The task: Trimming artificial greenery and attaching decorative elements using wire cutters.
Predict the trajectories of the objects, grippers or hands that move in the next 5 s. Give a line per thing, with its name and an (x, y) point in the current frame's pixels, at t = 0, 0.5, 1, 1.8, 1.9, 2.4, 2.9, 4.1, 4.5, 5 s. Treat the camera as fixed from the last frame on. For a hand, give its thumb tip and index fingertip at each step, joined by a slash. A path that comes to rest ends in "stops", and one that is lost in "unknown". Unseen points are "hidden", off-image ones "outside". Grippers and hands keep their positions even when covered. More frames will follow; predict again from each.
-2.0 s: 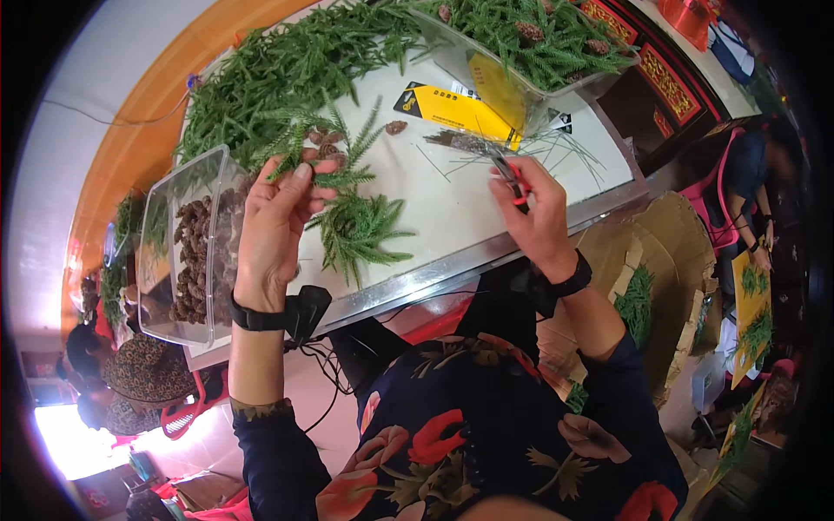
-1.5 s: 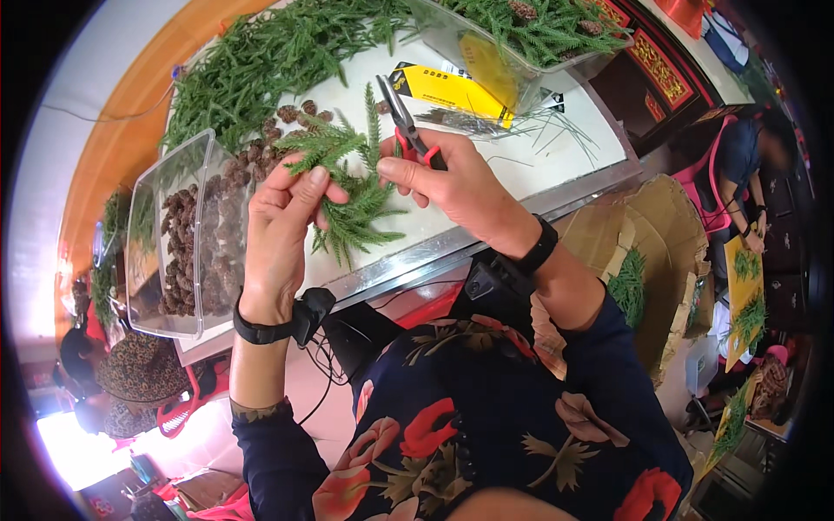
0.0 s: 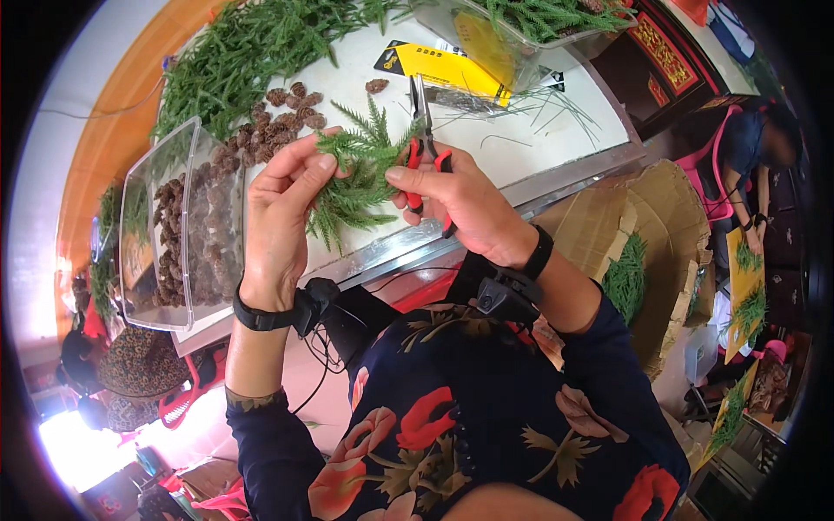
red-handled needle-nose pliers: (424, 138) (470, 104) (461, 112) (452, 116) (449, 117) (482, 119) (503, 148) (500, 157) stops
green artificial pine sprig: (365, 146) (355, 142) (360, 147) (376, 133) (375, 137) (319, 127) (332, 173) hidden hidden hidden
left hand: (330, 161)/(333, 137) (329, 169)/(324, 137) (315, 160)/(310, 140) (326, 167)/(348, 160) (340, 170)/(359, 164) (290, 151)/(306, 149) (307, 179)/(297, 181) (296, 74)/(274, 69) (295, 44)/(286, 43) (259, 37)/(260, 42)
right hand: (392, 171)/(389, 172) (426, 134)/(422, 126) (421, 144)/(416, 131) (414, 145)/(410, 150) (411, 146)/(409, 154) (447, 142)/(443, 145) (496, 155)/(506, 141) (512, 169)/(509, 143) stops

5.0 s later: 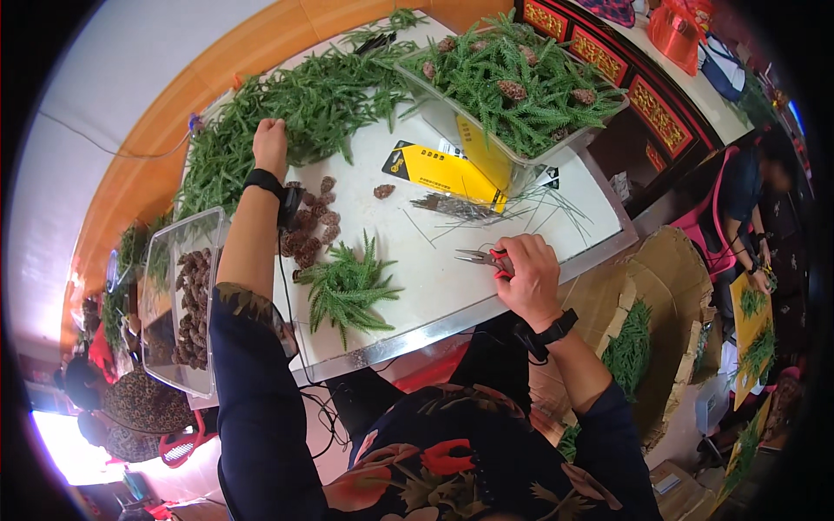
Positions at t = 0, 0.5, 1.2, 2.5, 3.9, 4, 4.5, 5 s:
red-handled needle-nose pliers: (494, 260) (493, 257) (382, 281) (397, 313) (461, 232) (505, 212) (520, 214) (518, 226)
green artificial pine sprig: hidden (278, 127) (335, 250) (373, 384) (384, 288) (348, 283) (355, 269) hidden
left hand: (278, 121)/(280, 125) (276, 110)/(274, 110) (332, 253)/(327, 244) (379, 332)/(379, 342) (369, 291)/(371, 285) (336, 277)/(331, 266) (340, 258)/(332, 255) (331, 254)/(322, 249)
right hand: (504, 268)/(502, 251) (504, 266)/(502, 250) (392, 292)/(409, 280) (412, 285)/(410, 279) (445, 259)/(463, 284) (485, 227)/(497, 254) (526, 227)/(538, 216) (524, 237)/(533, 226)

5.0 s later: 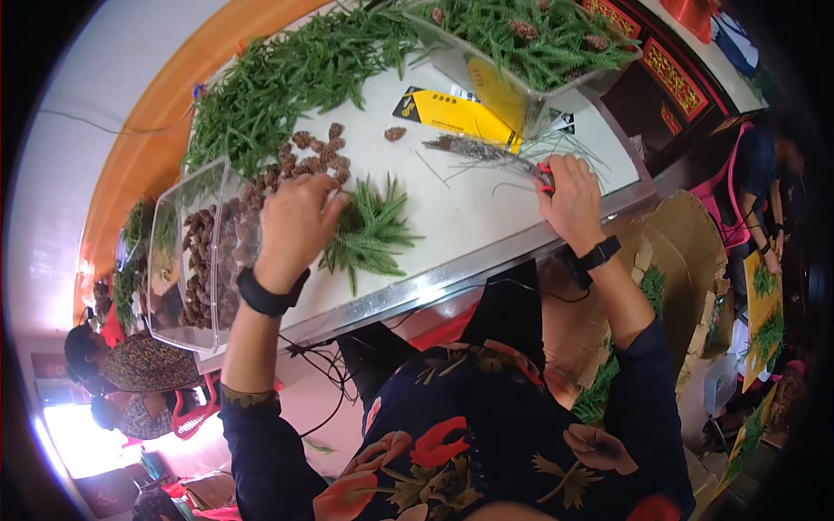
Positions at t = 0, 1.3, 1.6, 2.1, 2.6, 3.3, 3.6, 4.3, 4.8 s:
red-handled needle-nose pliers: (534, 171) (537, 175) (535, 165) (430, 186) (425, 194) (430, 240) (432, 242) (442, 234) (450, 256)
green artificial pine sprig: hidden (293, 99) (320, 170) (362, 219) (361, 232) (401, 295) (403, 292) (412, 277) (413, 307)
left hand: (340, 195)/(331, 191) (267, 108)/(271, 92) (288, 161)/(302, 144) (338, 196)/(347, 183) (352, 214)/(355, 197) (394, 252)/(411, 237) (409, 258)/(423, 243) (421, 255)/(420, 245) (426, 266)/(432, 256)
right hand: (541, 182)/(550, 171) (543, 186)/(550, 172) (532, 176)/(544, 163) (429, 202)/(447, 183) (426, 214)/(444, 195) (433, 224)/(430, 209) (438, 240)/(433, 226) (458, 244)/(459, 226) (450, 227)/(462, 214)

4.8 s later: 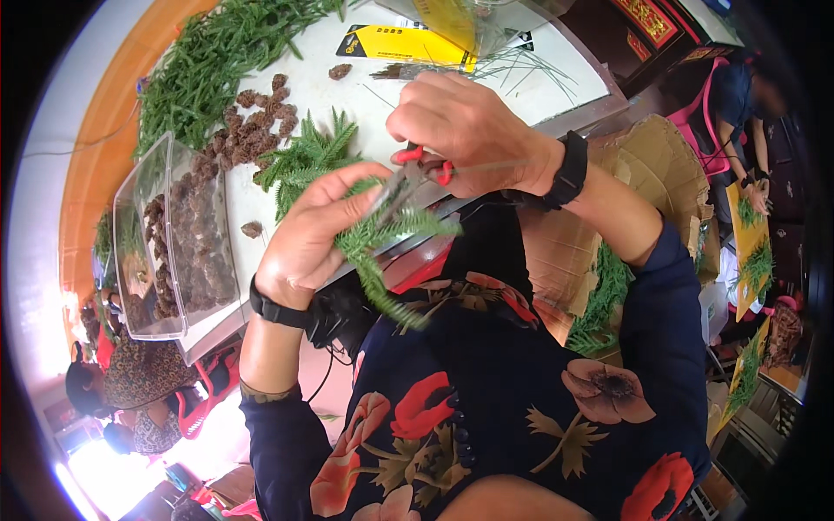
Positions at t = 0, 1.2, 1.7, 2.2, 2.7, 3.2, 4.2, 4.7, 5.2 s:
red-handled needle-nose pliers: (408, 177) (485, 88) (489, 86) (485, 106) (483, 108) (485, 101) (511, 105) (493, 105) (480, 109)
green artificial pine sprig: (375, 240) (282, 157) (315, 165) hidden hidden hidden hidden hidden hidden
left hand: (382, 191)/(388, 180) (251, 145)/(256, 146) (298, 148)/(283, 145) (319, 145)/(301, 143) (309, 149)/(284, 140) (328, 443)/(321, 432) (326, 282)/(322, 278) (317, 272)/(310, 269) (255, 249)/(247, 232)
right hand: (404, 146)/(414, 129) (468, 95)/(479, 116) (485, 105)/(500, 110) (478, 121)/(486, 94) (474, 124)/(482, 87) (486, 115)/(483, 95) (516, 117)/(510, 97) (502, 114)/(492, 93) (503, 108)/(498, 85)

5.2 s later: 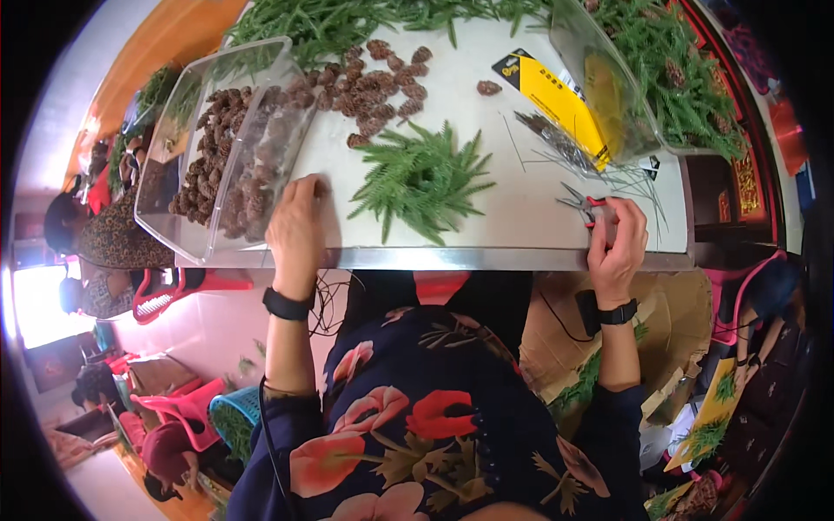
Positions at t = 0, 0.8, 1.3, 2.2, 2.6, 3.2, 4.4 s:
green artificial pine sprig: hidden hidden hidden (387, 157) (384, 167) (386, 184) (404, 207)
small brown pine cone with wire: (319, 188) (382, 244) (470, 230) (403, 195) (397, 206) (408, 203) (420, 203)
left hand: (312, 204)/(312, 183) (370, 253)/(400, 249) (396, 180)/(396, 162) (366, 161)/(361, 147) (358, 160)/(363, 150) (361, 167)/(383, 168) (396, 211)/(396, 185)
right hand: (603, 218)/(612, 199) (395, 260)/(385, 231) (466, 242)/(472, 209) (390, 205)/(407, 174) (386, 217)/(399, 185) (401, 211)/(411, 181) (431, 210)/(428, 191)

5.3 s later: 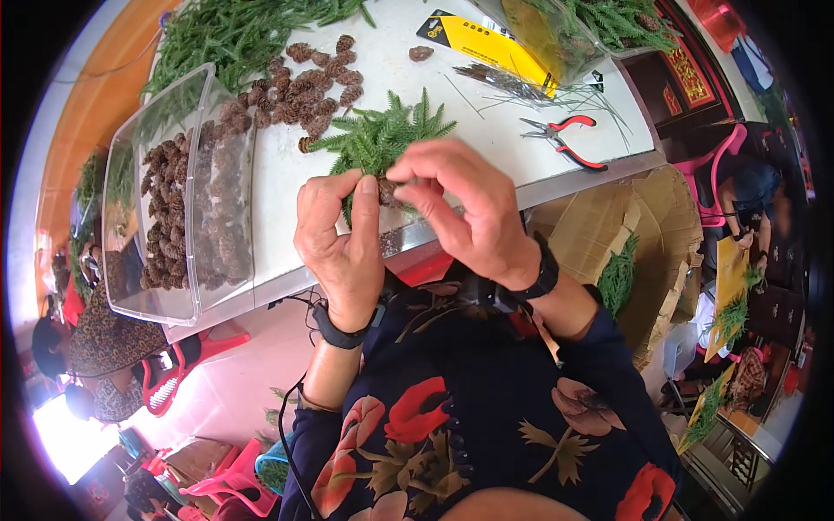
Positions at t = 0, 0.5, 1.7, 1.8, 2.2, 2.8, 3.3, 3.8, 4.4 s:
red-handled needle-nose pliers: (551, 132) (551, 132) (551, 132) (551, 132) (551, 132) (551, 132) (525, 100) (393, 144) (403, 168)
green artificial pine sprig: (371, 193) (386, 191) (403, 190) (403, 191) (405, 197) (407, 183) (388, 178) (386, 240) (397, 271)
small brown pine cone with wire: (388, 193) (390, 209) (405, 216) (403, 215) (396, 213) (388, 203) (366, 204) (347, 248) (358, 269)
left hand: (366, 186)/(359, 179) (372, 192)/(372, 190) (401, 187)/(400, 179) (399, 186)/(396, 175) (387, 183)/(385, 172) (372, 172)/(376, 160) (362, 173)/(364, 163) (335, 205)/(372, 184) (342, 236)/(379, 232)
right hand: (407, 189)/(403, 174) (398, 172)/(392, 161) (416, 163)/(423, 155) (414, 160)/(421, 152) (415, 190)/(407, 178) (574, 156)/(566, 114) (525, 115)/(517, 83) (439, 132)/(387, 123) (442, 153)/(399, 144)

